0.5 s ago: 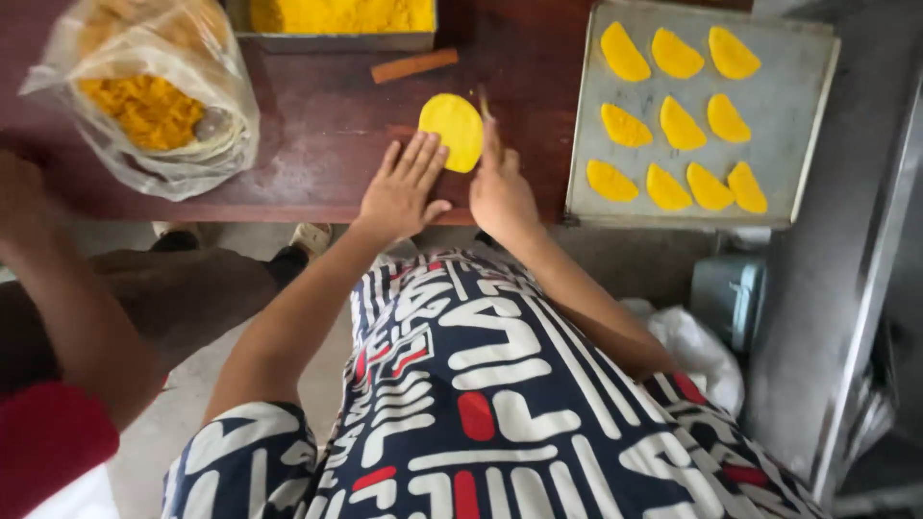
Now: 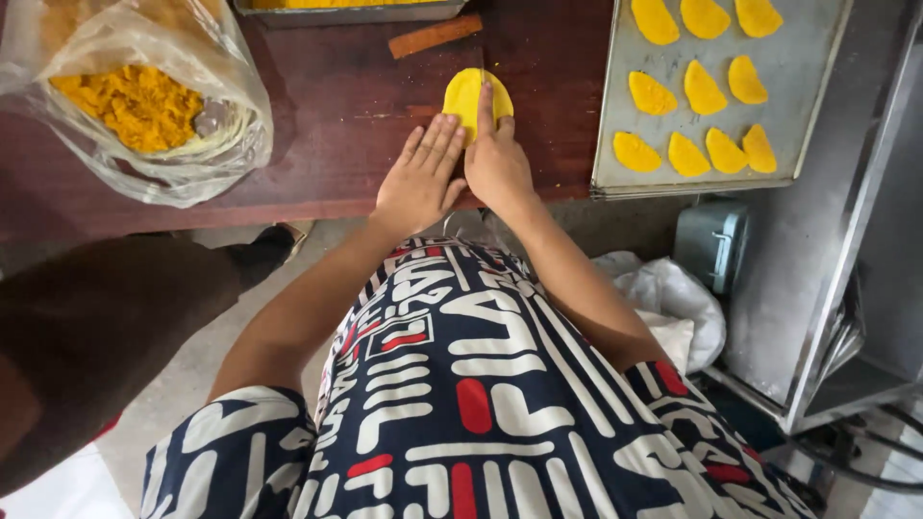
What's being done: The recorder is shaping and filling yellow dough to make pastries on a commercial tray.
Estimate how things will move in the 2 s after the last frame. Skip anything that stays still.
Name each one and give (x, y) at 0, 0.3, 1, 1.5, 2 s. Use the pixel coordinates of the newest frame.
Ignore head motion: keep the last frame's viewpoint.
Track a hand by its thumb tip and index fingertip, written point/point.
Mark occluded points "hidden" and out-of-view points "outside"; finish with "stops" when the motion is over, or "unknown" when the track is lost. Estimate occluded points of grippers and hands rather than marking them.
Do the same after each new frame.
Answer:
yellow utility knife: (485, 95) (493, 175) (540, 66) (555, 91) (555, 91)
half-round of filled yellow dough: (459, 101) (459, 101) (472, 128) (432, 189) (333, 190)
half-round of filled yellow dough: (499, 99) (499, 99) (499, 99) (497, 126) hidden
left hand: (464, 182)/(458, 128) (443, 159)/(434, 108) (475, 97)/(470, 83) (425, 190)/(420, 181) (322, 195)/(317, 185)
right hand: (472, 141)/(495, 82) (488, 227)/(501, 169) (532, 88)/(536, 57) (503, 105)/(501, 83) unknown

